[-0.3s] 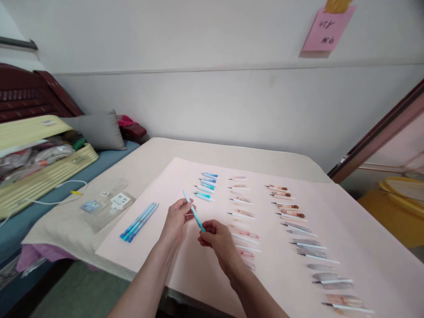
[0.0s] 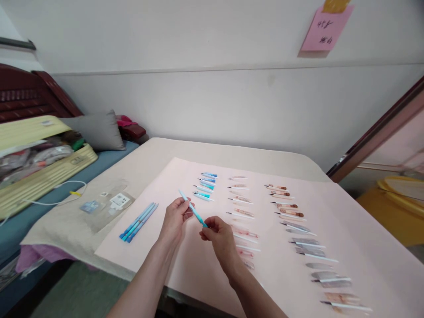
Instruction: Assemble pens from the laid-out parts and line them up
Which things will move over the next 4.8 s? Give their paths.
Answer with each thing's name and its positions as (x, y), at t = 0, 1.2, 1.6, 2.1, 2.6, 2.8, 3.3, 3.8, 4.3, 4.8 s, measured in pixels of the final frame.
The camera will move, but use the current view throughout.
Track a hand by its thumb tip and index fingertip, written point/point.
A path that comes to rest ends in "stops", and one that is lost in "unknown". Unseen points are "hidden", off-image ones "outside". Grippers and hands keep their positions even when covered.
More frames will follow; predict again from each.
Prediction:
blue gradient pen: (195, 213) (196, 217) stops
left hand: (189, 200)/(191, 200) (192, 201)/(191, 207) (193, 201)/(196, 203) (193, 201)/(194, 207) (193, 202)/(193, 208) (193, 202)/(195, 206) (194, 203)/(195, 206) stops
right hand: (204, 228)/(205, 225) (202, 227)/(203, 238) (202, 229)/(200, 237) (201, 230)/(201, 239) (199, 231)/(198, 239) (200, 232)/(198, 240) (200, 231)/(198, 239) (198, 233)/(196, 239) (198, 230)/(195, 236) (203, 222)/(197, 233)

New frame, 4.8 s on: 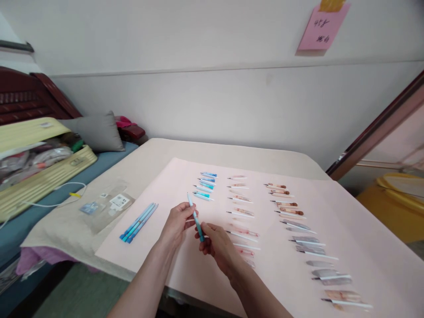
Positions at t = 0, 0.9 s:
blue gradient pen: (196, 219) (146, 222)
left hand: (196, 205)/(197, 208) (155, 216)/(156, 216)

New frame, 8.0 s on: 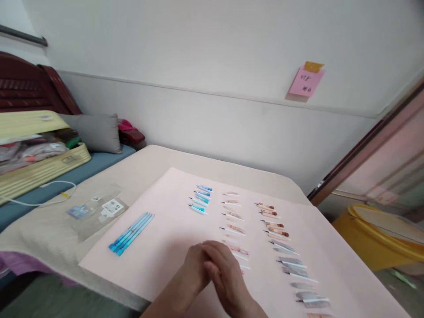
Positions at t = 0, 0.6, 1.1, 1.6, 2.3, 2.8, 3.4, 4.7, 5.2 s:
light blue pen front section: (197, 210) (197, 210) (195, 212) (190, 221) (186, 223) (194, 227) (182, 219) (190, 221) (199, 227)
white pen refill: (198, 211) (198, 211) (196, 213) (192, 221) (188, 223) (201, 226) (202, 235) (200, 233) (204, 233)
left hand: (215, 251)/(216, 254) (193, 240)/(191, 240) (194, 240)/(191, 240) (193, 239)/(193, 240) (191, 221)/(190, 222) (196, 220)/(195, 221) (181, 213)/(179, 212) (193, 215)/(191, 217) (203, 222)/(201, 226)
right hand: (207, 264)/(200, 249) (203, 214)/(202, 213) (202, 216)/(203, 217) (198, 226)/(197, 226) (195, 231)/(196, 229) (205, 237)/(204, 235) (212, 246)/(209, 246) (208, 244)/(207, 246) (210, 240)/(212, 241)

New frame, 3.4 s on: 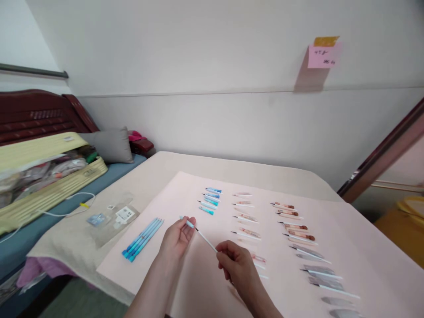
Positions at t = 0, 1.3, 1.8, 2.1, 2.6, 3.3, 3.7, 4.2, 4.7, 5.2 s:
light blue pen front section: (188, 223) (195, 226) (205, 233) (202, 234) (179, 219) (175, 215) stops
white pen refill: (207, 241) (206, 239) (210, 239) (206, 239) (183, 221) (179, 217) stops
teal pen barrel: (207, 210) (207, 210) (207, 210) (207, 210) (204, 209) hidden hidden (200, 208) (199, 213) (201, 215)
left hand: (186, 218)/(184, 217) (198, 220)/(196, 222) (208, 227)/(206, 231) (204, 227)/(202, 230) (179, 214)/(177, 215) (174, 210)/(173, 212) (172, 210)/(171, 211) stops
right hand: (218, 253)/(215, 253) (215, 251)/(214, 253) (217, 247)/(219, 247) (214, 244)/(218, 252) (209, 214)/(208, 214) (198, 208)/(198, 209) (201, 209)/(197, 209) (199, 210)/(194, 206) (195, 208)/(192, 205) (197, 206)/(198, 207)

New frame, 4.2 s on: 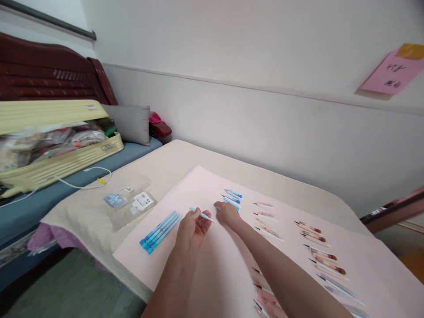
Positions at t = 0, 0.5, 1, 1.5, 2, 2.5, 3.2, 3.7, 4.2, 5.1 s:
light blue pen front section: (200, 214) (199, 213) (199, 214) (215, 222) (230, 232) (246, 242) (254, 241) (250, 247) (247, 247) (247, 245)
white pen refill: (205, 216) (204, 216) (205, 217) (221, 228) (236, 241) hidden hidden hidden hidden hidden
teal pen barrel: (218, 209) (217, 215) (225, 220) (250, 261) (251, 261) (264, 271) (269, 272) (272, 282) (268, 283) (266, 281)
left hand: (201, 208)/(199, 210) (199, 208)/(197, 209) (199, 208)/(197, 209) (216, 216)/(215, 218) (235, 226)/(231, 229) (249, 237)/(248, 242) (262, 245)/(262, 247) (257, 243)/(255, 240) (256, 246)/(249, 242) (255, 247)/(242, 228)
right hand: (221, 212)/(215, 206) (218, 210)/(214, 205) (227, 211)/(226, 212) (245, 249)/(241, 252) (248, 256)/(244, 260) (255, 261)/(255, 265) (261, 256)/(262, 274) (262, 252)/(253, 267) (259, 258)/(250, 268) (261, 258)/(249, 267)

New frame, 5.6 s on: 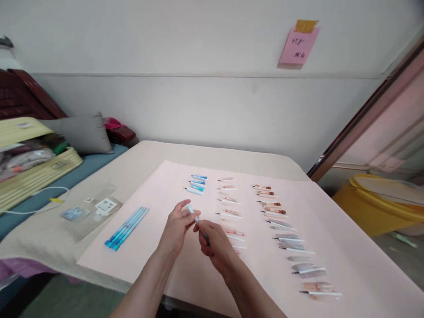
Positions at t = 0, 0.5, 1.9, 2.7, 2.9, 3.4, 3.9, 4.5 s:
light blue pen front section: (192, 212) (190, 212) (184, 209) (175, 207) (176, 207) (146, 226) (141, 227) (135, 220)
teal pen barrel: (203, 232) (197, 225) (197, 231) (187, 227) (183, 230) (134, 240) (132, 244) (124, 246)
left hand: (196, 212)/(190, 201) (192, 210)/(185, 199) (184, 207)/(182, 202) (177, 205)/(177, 201) (177, 204)/(177, 201) (167, 219)/(172, 219) (155, 214)/(155, 214) (150, 215)/(149, 216)
right hand: (200, 220)/(196, 231) (198, 222)/(195, 231) (201, 220)/(192, 231) (193, 240)/(190, 230) (193, 242)/(189, 231) (195, 238)/(192, 231) stops

